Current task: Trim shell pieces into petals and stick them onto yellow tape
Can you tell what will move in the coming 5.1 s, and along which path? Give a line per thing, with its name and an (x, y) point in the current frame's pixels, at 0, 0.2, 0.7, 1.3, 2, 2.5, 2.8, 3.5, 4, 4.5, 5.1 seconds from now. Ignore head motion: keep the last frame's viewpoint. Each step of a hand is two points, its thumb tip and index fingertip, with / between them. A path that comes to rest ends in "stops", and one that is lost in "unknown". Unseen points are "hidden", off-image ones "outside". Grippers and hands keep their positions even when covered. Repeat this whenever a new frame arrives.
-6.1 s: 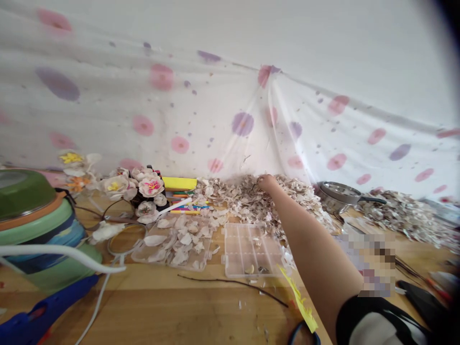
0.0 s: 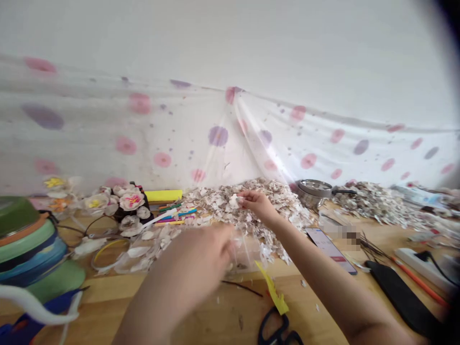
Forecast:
white shell piece: (234, 201) (240, 214) (255, 226) (256, 226) (251, 228) (255, 224) (257, 224) (260, 223) (266, 229) (264, 232) (262, 223)
left hand: (239, 247)/(243, 239) (237, 220)/(234, 214) (251, 231)/(246, 226) (253, 227)/(247, 222) (250, 230)/(244, 225) (257, 232)/(251, 227) (263, 233)/(255, 230) (262, 227)/(255, 225) (270, 234)/(264, 233) (270, 238)/(267, 237) (263, 227)/(260, 234)
right hand: (237, 199)/(237, 197) (247, 213)/(245, 209) (261, 227)/(258, 222) (266, 224)/(262, 222) (268, 233)/(267, 240) (260, 223)/(259, 228) (263, 227)/(262, 232) (269, 224)/(267, 229) (275, 230)/(267, 222) (270, 233)/(266, 232) (269, 225)/(267, 224)

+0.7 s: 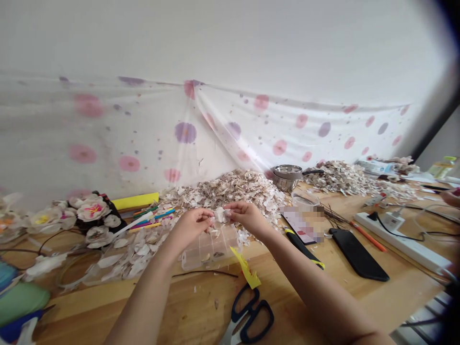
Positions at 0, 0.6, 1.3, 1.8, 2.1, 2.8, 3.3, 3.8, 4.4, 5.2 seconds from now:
left hand: (215, 219)/(214, 216) (219, 216)/(216, 213) (216, 219)/(213, 215) (221, 219)/(218, 216) (224, 219)/(220, 218) (223, 213)/(220, 213) (229, 218)/(226, 219) (230, 222)/(229, 222) (227, 214)/(226, 221) (228, 220)/(227, 223)
right hand: (224, 214)/(224, 210) (229, 211)/(228, 210) (235, 219)/(236, 226) (226, 211)/(227, 216) (225, 213)/(227, 218) (230, 210)/(231, 215) (233, 214)/(229, 209) (229, 217)/(227, 218) (233, 211)/(231, 211) (234, 213)/(230, 212)

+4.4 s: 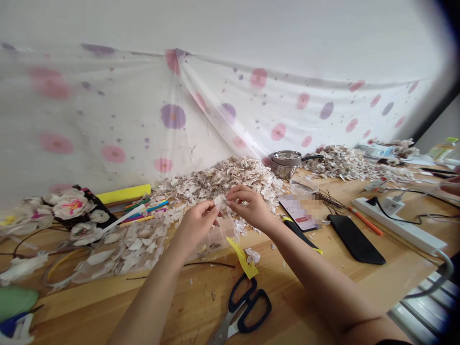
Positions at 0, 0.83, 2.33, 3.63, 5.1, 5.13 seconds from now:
white shell piece: (220, 202) (222, 204) (190, 188) (217, 193) (189, 184) (186, 183)
scissors with dark blue handles: (239, 310) (239, 310) (249, 328) (231, 253) (220, 229) (218, 228)
left hand: (221, 206)/(221, 213) (222, 213)/(221, 216) (187, 191)/(191, 200) (214, 205)/(213, 210) (195, 192)/(192, 208) (192, 191)/(189, 208)
right hand: (227, 203)/(225, 203) (229, 205)/(225, 204) (265, 341)/(270, 328) (220, 258)/(211, 258) (201, 238)/(221, 247) (199, 237)/(220, 244)

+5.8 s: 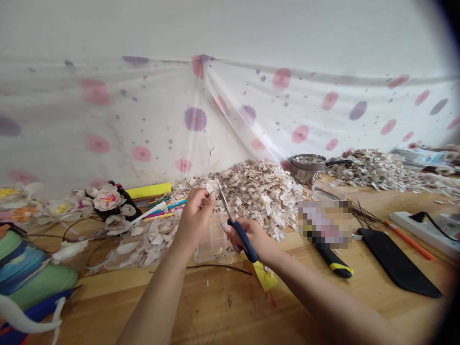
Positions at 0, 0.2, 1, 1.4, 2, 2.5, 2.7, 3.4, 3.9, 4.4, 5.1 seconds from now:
white shell piece: (211, 187) (212, 187) (208, 188) (206, 188) (205, 191) (223, 210) (231, 216) (219, 197) (202, 187) (212, 196) (216, 197)
scissors with dark blue handles: (235, 226) (236, 226) (237, 223) (238, 222) (239, 223) (251, 205) (246, 210) (258, 199) (242, 230) (244, 225) (243, 224)
left hand: (216, 193)/(210, 206) (217, 194)/(213, 205) (211, 193)/(212, 201) (208, 195)/(208, 203) (204, 198)/(202, 204) (217, 211)/(212, 218) (226, 220)/(218, 227) (218, 201)/(216, 209) (201, 193)/(201, 201) (211, 198)/(208, 211) (214, 202)/(212, 213)
right hand: (221, 226)/(237, 244) (222, 226)/(235, 243) (225, 229)/(241, 240) (228, 231)/(245, 241) (230, 234)/(250, 241) (241, 210)/(249, 223) (236, 221)/(247, 229) (247, 206)/(248, 208) (242, 236)/(240, 251) (240, 232)/(238, 244) (238, 229)/(243, 243)

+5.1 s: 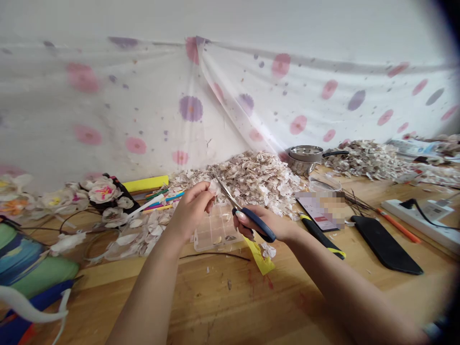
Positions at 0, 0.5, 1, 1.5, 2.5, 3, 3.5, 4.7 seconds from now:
white shell piece: (214, 187) (207, 189) (206, 195) (207, 196) (229, 217) (230, 205) (202, 183) (213, 195)
scissors with dark blue handles: (242, 212) (241, 213) (240, 214) (238, 214) (243, 206) (251, 201) (233, 223) (242, 214)
left hand: (213, 192)/(211, 202) (206, 194)/(203, 201) (205, 196)/(202, 202) (208, 198)/(203, 204) (226, 217)/(224, 223) (225, 204)/(222, 212) (201, 186)/(200, 195) (211, 195)/(207, 204)
right hand: (237, 217)/(242, 231) (237, 218)/(253, 232) (236, 224)/(250, 232) (235, 220)/(247, 223) (232, 213)/(246, 223) (239, 203)/(245, 209) (227, 232)/(232, 232) (237, 222)/(254, 231)

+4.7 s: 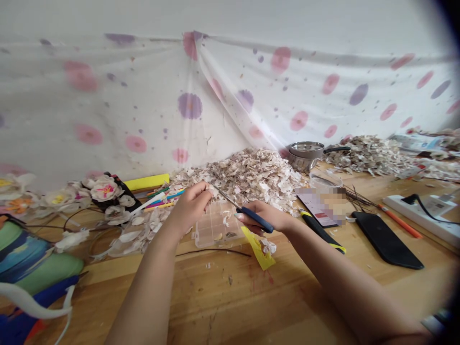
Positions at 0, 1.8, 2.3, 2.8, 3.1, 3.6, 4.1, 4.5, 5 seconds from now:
white shell piece: (213, 192) (214, 188) (216, 188) (215, 188) (213, 189) (213, 191) (178, 205) (151, 224) (137, 229)
scissors with dark blue handles: (242, 210) hidden hidden (239, 210) (239, 210) (247, 202) (283, 223) (296, 241) (296, 244)
left hand: (211, 192)/(207, 201) (212, 188)/(212, 193) (215, 187)/(215, 190) (215, 188)/(215, 194) (211, 188)/(209, 195) (209, 191)/(209, 195) (180, 208)/(177, 212) (153, 221)/(153, 221) (145, 227)/(140, 221)

